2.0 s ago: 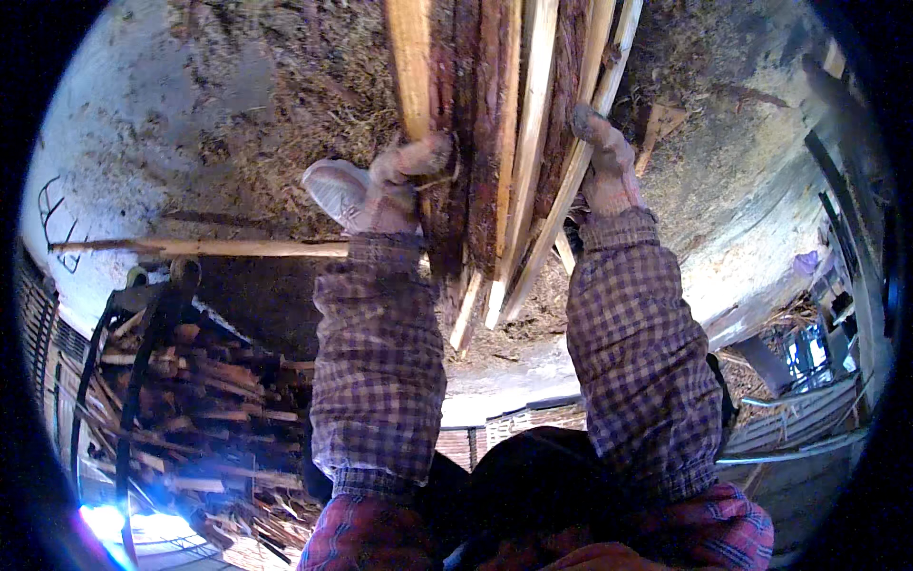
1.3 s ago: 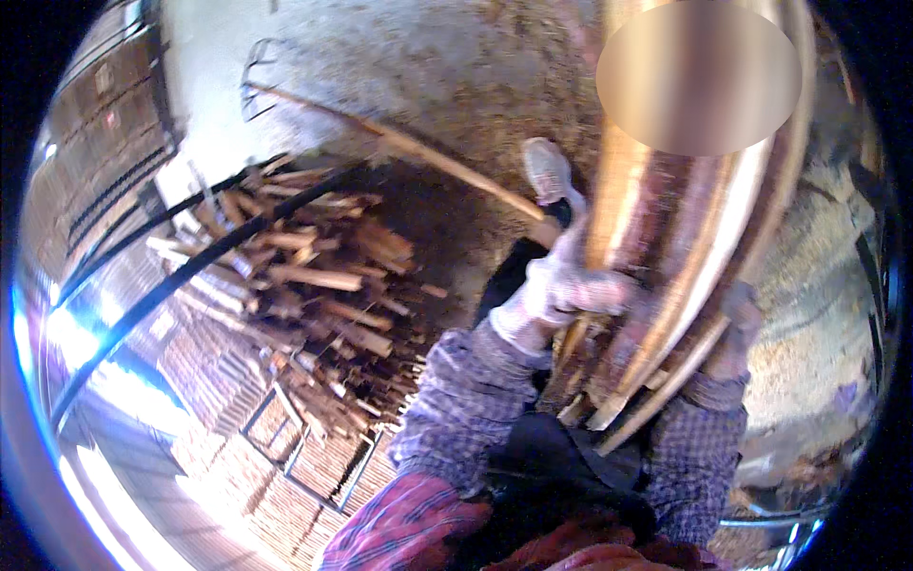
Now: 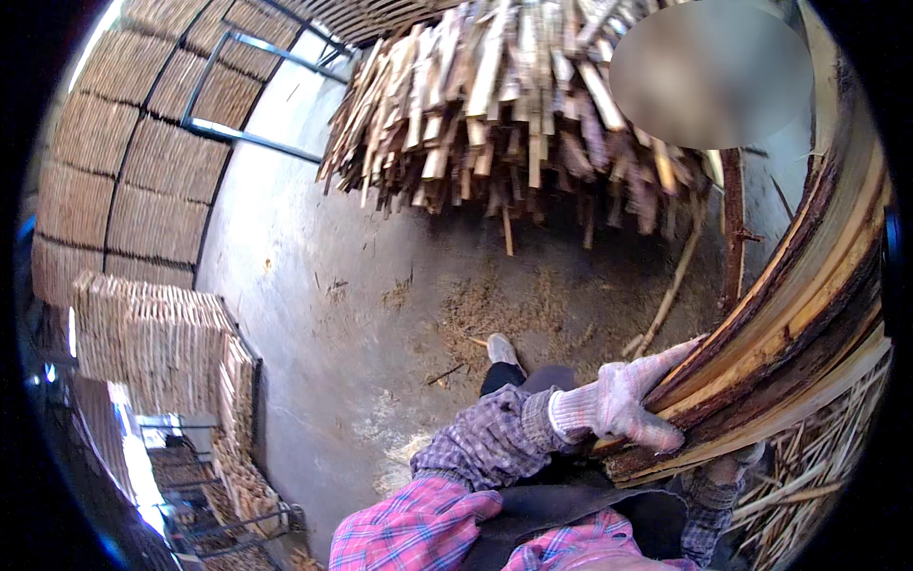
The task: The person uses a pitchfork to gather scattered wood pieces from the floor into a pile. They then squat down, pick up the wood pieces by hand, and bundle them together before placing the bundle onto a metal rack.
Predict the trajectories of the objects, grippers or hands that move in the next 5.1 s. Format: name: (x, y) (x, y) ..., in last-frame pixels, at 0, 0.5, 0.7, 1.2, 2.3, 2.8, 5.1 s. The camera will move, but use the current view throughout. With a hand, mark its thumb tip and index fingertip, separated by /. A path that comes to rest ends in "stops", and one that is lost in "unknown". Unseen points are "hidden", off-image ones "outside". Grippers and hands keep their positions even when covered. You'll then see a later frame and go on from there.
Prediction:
large bundle of bark-edged wood slats: (799, 307) (314, 184) (306, 160) (351, 69) (405, 75) (408, 70) hidden
long pale wood stick: hidden (388, 173) (371, 146) (380, 56) (415, 40) (414, 32) hidden
left hand: (667, 446)/(690, 338) (335, 312)/(338, 290) (316, 267)/(324, 253) (333, 117)/(346, 113) (401, 76)/(385, 82) (404, 78)/(388, 83) (501, 301)/(520, 296)
right hand: (745, 424)/(732, 400) (397, 247)/(399, 254) (371, 218)/(376, 216) (368, 75)/(374, 86) (399, 47)/(427, 35) (401, 24)/(429, 9) (390, 352)/(390, 349)

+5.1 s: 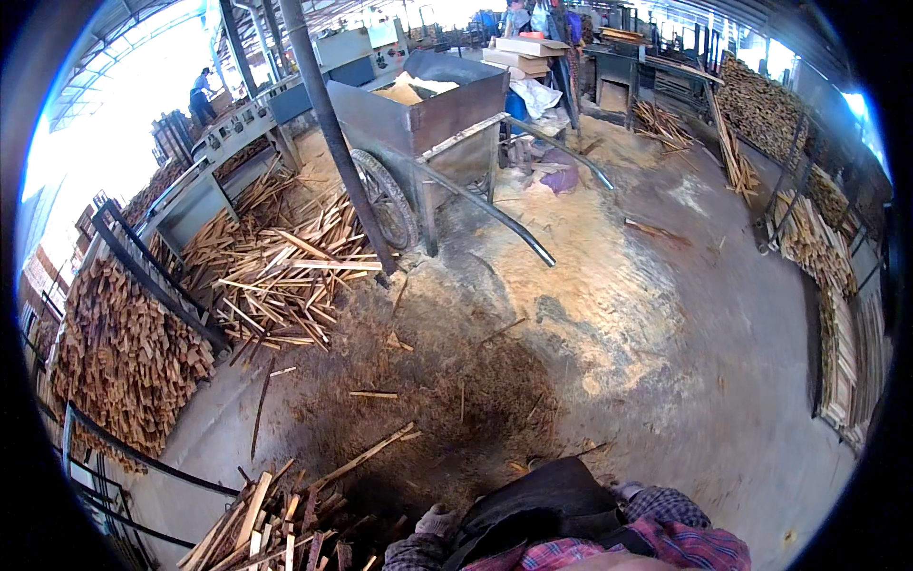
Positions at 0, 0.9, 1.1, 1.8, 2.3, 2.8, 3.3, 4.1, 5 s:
left hand: (457, 513)/(448, 510) (452, 503)/(447, 498) (465, 512)/(454, 508) (459, 505)/(454, 498) (473, 489)/(465, 479) (462, 497)/(453, 488) (467, 487)/(462, 484) (464, 506)/(453, 503) (472, 505)/(459, 503)
right hand: (603, 487)/(611, 487) (616, 485)/(627, 481) (618, 493)/(629, 488) (614, 483)/(624, 483) (622, 511)/(632, 508) (615, 498)/(626, 495) (618, 509)/(625, 505) (612, 487)/(623, 482) (607, 487)/(615, 483)

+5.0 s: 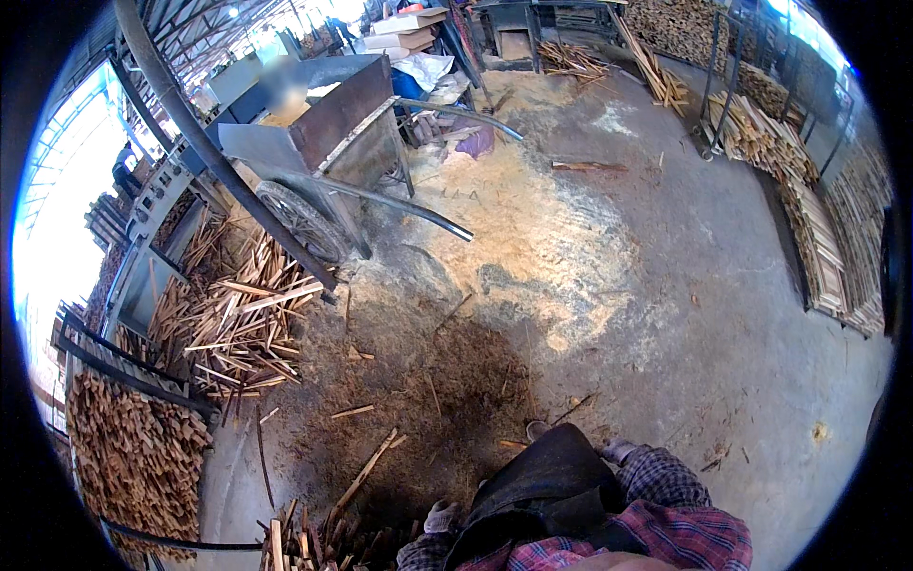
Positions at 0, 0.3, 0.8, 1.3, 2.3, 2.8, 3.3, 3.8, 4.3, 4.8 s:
right hand: (593, 451)/(603, 443) (589, 450)/(602, 441) (589, 449)/(598, 439) (586, 450)/(597, 441) (583, 446)/(594, 437) (586, 446)/(596, 437) (584, 447)/(594, 439) (582, 447)/(593, 436) (582, 425)/(592, 418) (587, 402)/(598, 395)

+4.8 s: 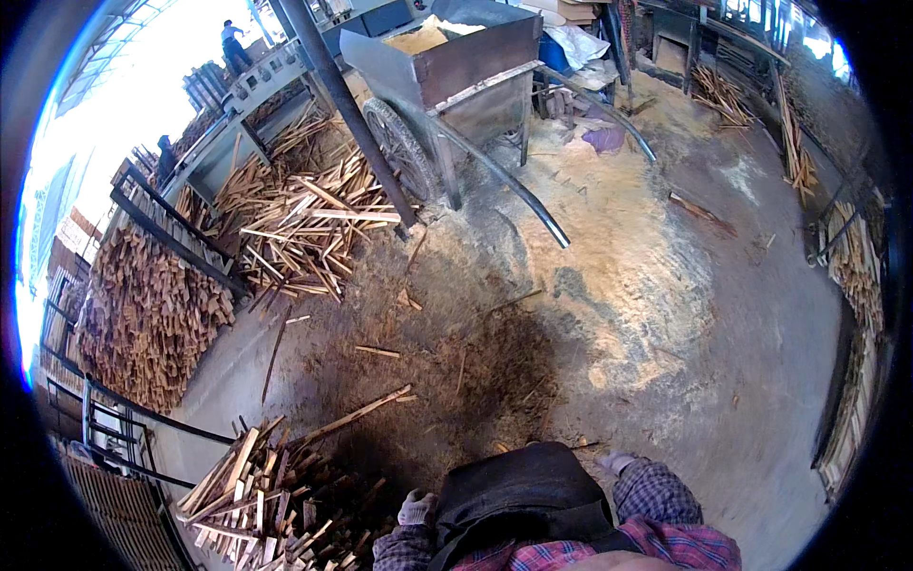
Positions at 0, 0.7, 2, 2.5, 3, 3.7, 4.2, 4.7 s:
orange wood slat with dark bark edge: hidden (322, 193) (322, 193) (322, 193) (322, 193) (335, 198) (356, 212) (343, 242)
left hand: (427, 493)/(423, 489) (386, 459)/(388, 453) (350, 364)/(357, 386) (298, 317)/(299, 335) (326, 269)/(329, 280) (374, 253)/(379, 258) (374, 257)/(378, 260) (355, 252)/(361, 252)
right hand: (593, 460)/(607, 457) (536, 450)/(555, 441) (439, 279)/(461, 274) (370, 262)/(391, 267) (357, 216)/(365, 205) (350, 199)/(350, 189) (387, 225)/(386, 214) (366, 256)/(366, 251)

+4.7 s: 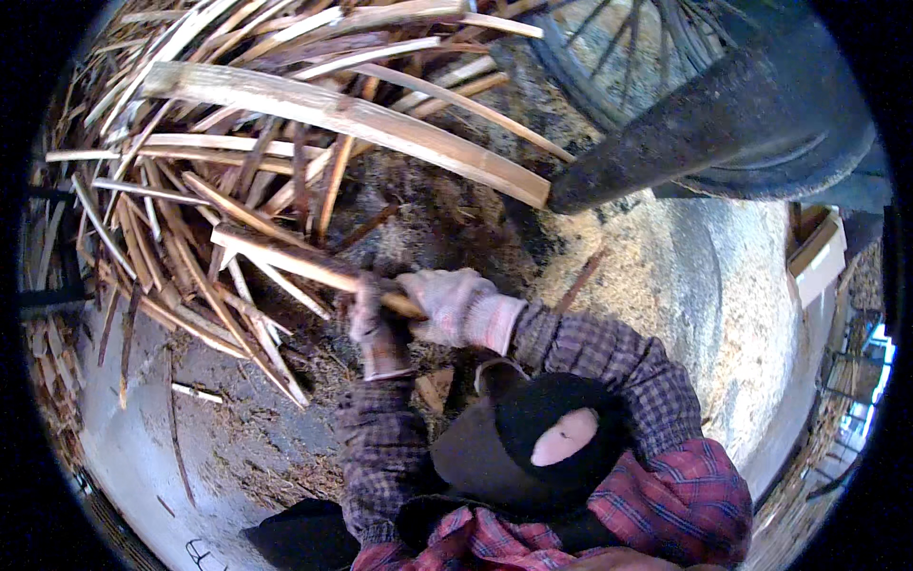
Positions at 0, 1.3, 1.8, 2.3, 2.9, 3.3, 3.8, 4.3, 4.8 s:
orange wood slat with dark bark edge: (314, 266) (332, 358) (336, 359) (333, 366) (355, 360) (293, 324) (274, 328) (264, 346) (273, 347)
wide pale wood plank: (349, 117) (349, 117) (344, 166) (366, 272) (354, 323) (268, 325) (301, 341) (289, 351) (302, 355)
thin wood strip: (464, 103) (423, 66) (365, 144) (410, 276) (364, 309) hidden hidden hidden hidden
pair of narrow pale wood slats: hidden hidden hidden hidden hidden hidden (236, 169) (231, 134) (449, 214)
left hand: (356, 282)/(377, 274) (289, 342)/(293, 323) (287, 337)/(295, 320) (282, 350)/(288, 331) (302, 348)/(305, 326) (305, 359)/(305, 332) (322, 357)/(339, 324) (321, 371)/(339, 353) (320, 370)/(337, 348)
right hand: (417, 327)/(409, 292) (397, 85)/(429, 67) (422, 206)/(450, 176) (455, 325)/(444, 310) (475, 365)/(453, 336) (374, 392)/(368, 375) (318, 277)/(313, 217) (335, 112)/(333, 94) (546, 336)/(561, 298)

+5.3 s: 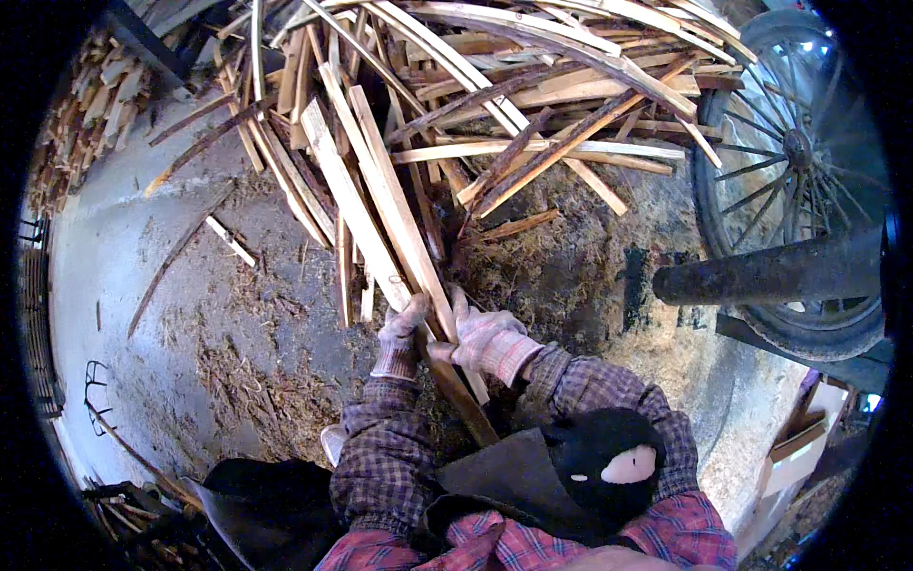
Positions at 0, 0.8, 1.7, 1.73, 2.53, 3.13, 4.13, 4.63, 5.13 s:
wide pale wood plank: (392, 278) (393, 285) (399, 270) (402, 271) (403, 272) (390, 267) (397, 280) (393, 264) (366, 259)
pair of narrow pale wood slats: (402, 221) (412, 240) (400, 214) (403, 212) (410, 222) (402, 222) (408, 230) (412, 231) (387, 229)
narrow tan wood slat: (606, 60) (557, 71) (382, 256) (390, 269) (386, 281) (374, 278) (383, 284) (379, 289) (362, 297)
long light wood strip: hidden hidden (610, 192) (610, 192) (695, 171) hidden hidden hidden hidden
pair of long bark-backed wood strips: hidden hidden hidden hidden hidden (502, 29) (579, 182) (413, 277) (401, 305)
left hand: (404, 300)/(413, 291) (415, 299)/(421, 297) (413, 293)/(418, 291) (416, 293)/(422, 292) (423, 305)/(428, 302) (420, 311)/(422, 306) (405, 299)/(415, 296) (413, 296)/(423, 296) (398, 323)/(410, 318)
right hand: (432, 352)/(466, 295) (610, 113)/(636, 110) (448, 354)/(486, 303) (447, 357)/(485, 302) (626, 234)/(652, 220) (533, 74)/(555, 47) (543, 323)/(570, 287) (510, 226)/(556, 192) (585, 98)/(639, 103)

